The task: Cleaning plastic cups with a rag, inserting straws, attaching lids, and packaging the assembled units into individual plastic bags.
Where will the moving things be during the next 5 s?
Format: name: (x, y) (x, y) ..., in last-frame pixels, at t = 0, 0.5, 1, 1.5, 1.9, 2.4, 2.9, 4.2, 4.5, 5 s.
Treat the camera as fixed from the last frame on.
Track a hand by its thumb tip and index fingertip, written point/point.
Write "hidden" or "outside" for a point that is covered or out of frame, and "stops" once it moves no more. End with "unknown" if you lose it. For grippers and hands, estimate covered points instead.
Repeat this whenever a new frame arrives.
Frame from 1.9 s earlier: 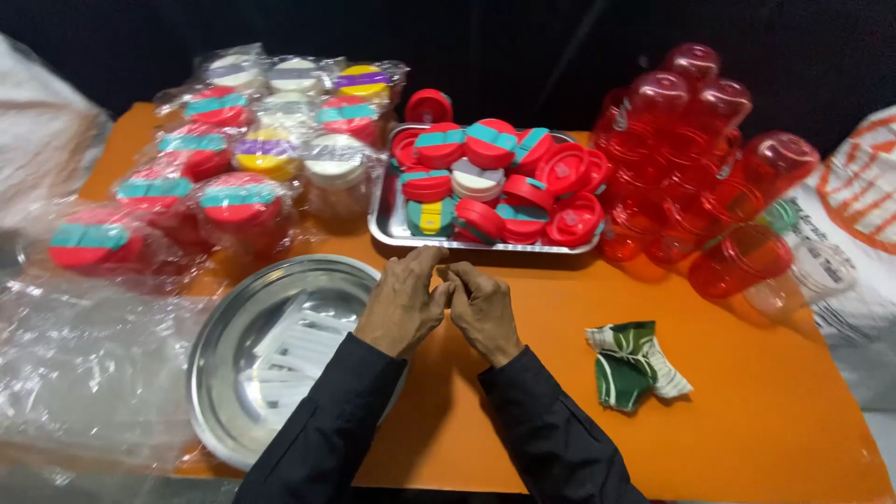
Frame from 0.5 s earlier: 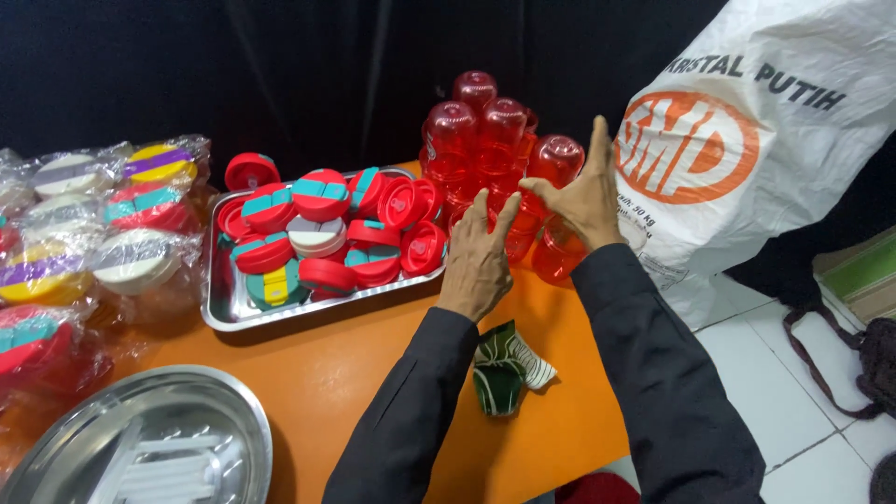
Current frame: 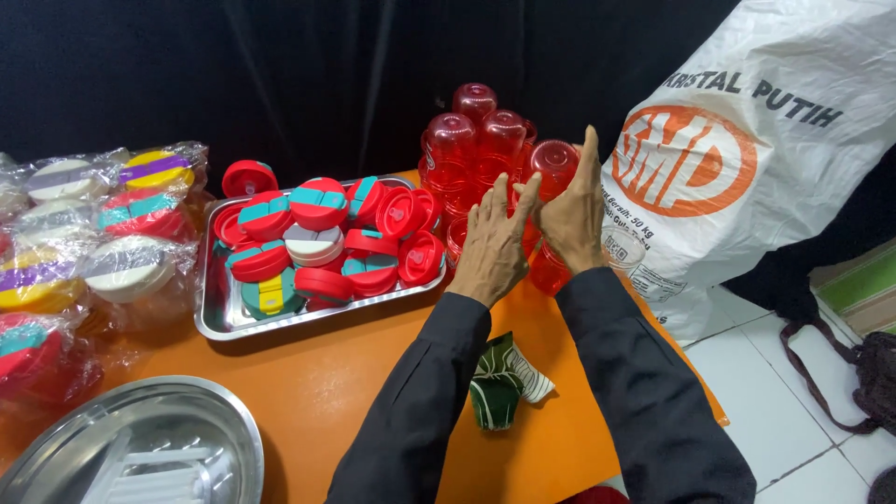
translucent red plastic cup: (549, 174) (416, 299) (352, 359) (339, 349) (340, 344) (336, 348) (338, 352) (334, 350) stops
green and white patterned rag: (504, 379) (504, 379) (504, 379) (434, 405) (312, 379) (320, 370) (300, 373) (303, 367) (301, 368) (316, 364)
left hand: (507, 254)/(538, 178) (408, 318)/(395, 253) (324, 334)/(341, 318) (285, 334)/(323, 311) (294, 331)/(320, 315) (303, 331)/(315, 314) (301, 338)/(313, 330) (295, 331)/(307, 325) stops
right hand: (514, 185)/(590, 130) (390, 315)/(429, 231) (405, 365)/(420, 310) (474, 419)/(449, 391) (349, 383)/(326, 367) (328, 403)/(357, 433) (325, 398)/(319, 358) (353, 376)/(320, 356) (363, 370)/(334, 341) (383, 357)/(343, 342)

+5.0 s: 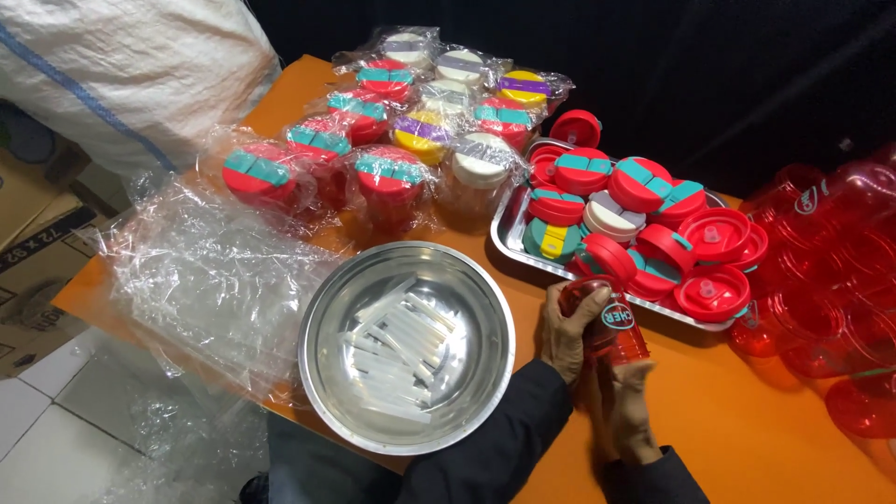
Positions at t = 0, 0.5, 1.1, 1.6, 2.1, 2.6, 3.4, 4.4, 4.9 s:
left hand: (601, 295)/(586, 289) (599, 292)/(584, 286) (608, 297)/(594, 288) (586, 287)/(582, 286) (591, 284)/(586, 287) (591, 283)/(586, 292) (579, 284)/(587, 290) (601, 288)/(602, 295) (586, 291)/(586, 290)
right hand: (647, 366)/(588, 321) (659, 362)/(582, 318) (571, 352)/(581, 322) (564, 359)/(578, 318) (578, 369)/(583, 369) (543, 369)/(589, 306) (543, 376)/(593, 314) (541, 364)/(610, 316) (584, 374)/(584, 338)

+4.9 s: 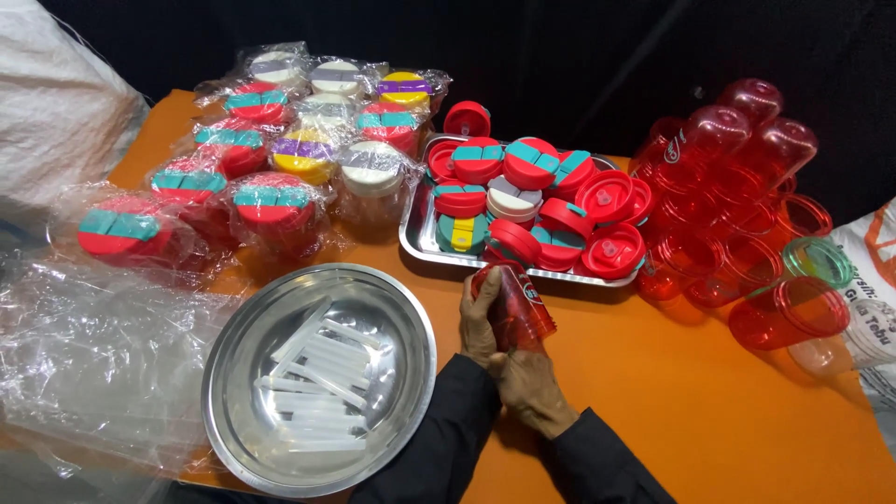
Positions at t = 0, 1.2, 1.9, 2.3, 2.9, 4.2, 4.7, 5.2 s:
translucent red plastic cup: (514, 308) (517, 306) (503, 293) (497, 290) (511, 283) (506, 281) (554, 343) (538, 291)
green and white patterned rag: (514, 316) (519, 315) (513, 338) (608, 298) (528, 306) (522, 306) (580, 301) (582, 297)
left hand: (491, 270)/(497, 268) (496, 269)/(500, 268) (487, 261)/(494, 263) (485, 262)/(486, 256) (499, 274)/(506, 278) (489, 271)/(505, 265) (572, 363)/(568, 298) (515, 279)/(530, 283)
right hand: (500, 353)/(503, 315) (485, 358)/(490, 286) (502, 351)/(490, 357) (625, 290)/(623, 284) (522, 360)/(502, 318) (516, 360)/(517, 304) (615, 309)/(573, 289) (560, 322)/(555, 290)

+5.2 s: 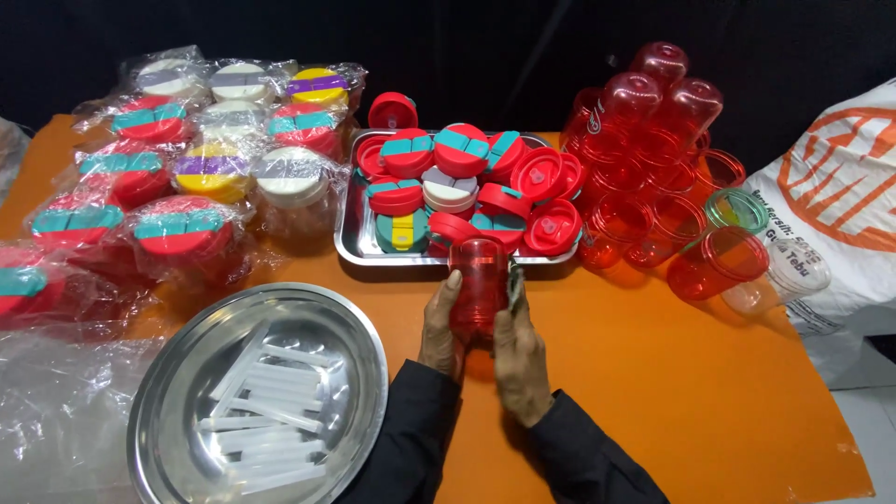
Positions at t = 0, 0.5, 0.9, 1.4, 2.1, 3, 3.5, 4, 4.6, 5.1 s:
translucent red plastic cup: (477, 286) (462, 271) (483, 284) (512, 303) (612, 301) (586, 298) stops
green and white patterned rag: (515, 287) (500, 342) (502, 367) (502, 367) (520, 359) (477, 368) (477, 368) (477, 368) (477, 368) (491, 356)
red lid with teal flap: (455, 230) (455, 230) (455, 230) (455, 230) (455, 230) (455, 230) (452, 232) (455, 237) (446, 284) (434, 285)
left hand: (457, 275)/(475, 276) (435, 273)/(453, 256) (504, 297)/(470, 261) (524, 316)/(489, 270) (533, 329)/(519, 322) (442, 276)/(448, 280) (432, 273)/(446, 275) (431, 272)/(446, 276) (400, 267)/(432, 269) (391, 273)/(428, 259)
right hand: (506, 312)/(500, 280) (519, 326)/(520, 340) (504, 341)/(541, 271) (513, 328)/(553, 280) (586, 301)/(615, 255) (551, 287)/(581, 248) (456, 247)/(466, 219) (462, 254)/(471, 230) (460, 316)/(451, 303) (477, 402)/(482, 351)

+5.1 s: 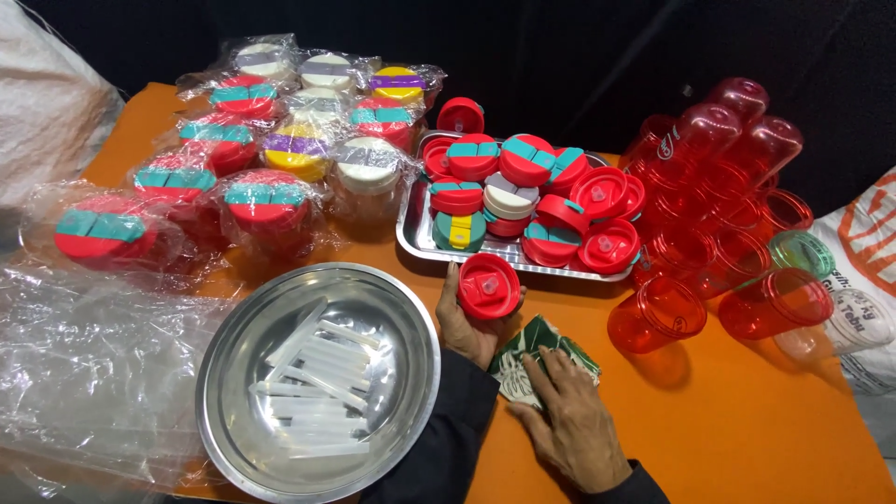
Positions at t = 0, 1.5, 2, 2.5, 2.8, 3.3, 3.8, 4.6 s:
green and white patterned rag: (539, 361) (495, 310) (496, 263) (525, 271) (510, 312) (495, 310) (503, 302) (519, 297)
red lid with teal flap: (489, 286) (482, 278) (495, 299) (492, 298) (498, 284) (514, 289) (519, 283) hidden
left hand: (450, 268)/(483, 259) (455, 260)/(488, 252) (464, 265)/(479, 250) (457, 263)/(484, 256) (461, 270)/(497, 269) (479, 264)/(503, 273) (487, 270)/(512, 268) (490, 266)/(513, 263)
right hand: (517, 406)/(527, 356) (508, 383)/(488, 310) (519, 340)/(510, 296) (512, 310)/(519, 279) (503, 349)/(488, 285) (495, 314)/(501, 310) (511, 307)/(518, 291) (517, 333)/(507, 282)

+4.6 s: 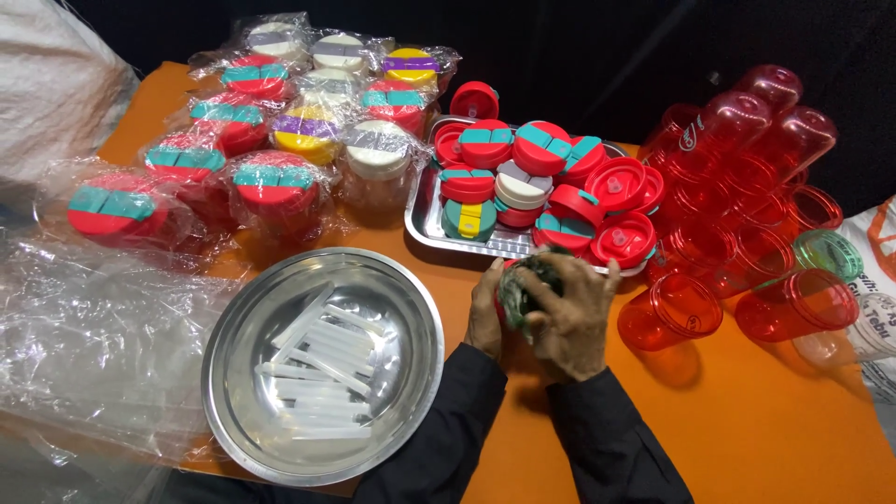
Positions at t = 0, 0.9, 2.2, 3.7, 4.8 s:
green and white patterned rag: (528, 287) (509, 276) (540, 284) (565, 280) (513, 301)
red lid with teal flap: hidden (490, 273) (513, 290) (525, 275) hidden
left hand: (500, 255)/(524, 253) (470, 248)/(503, 248) (523, 267)/(529, 267) (500, 263)/(510, 259) (506, 267)/(543, 286)
right hand: (524, 324)/(516, 272) (510, 344)/(498, 298) (547, 294)/(560, 266) (560, 294)/(562, 261) (514, 302)/(512, 281)

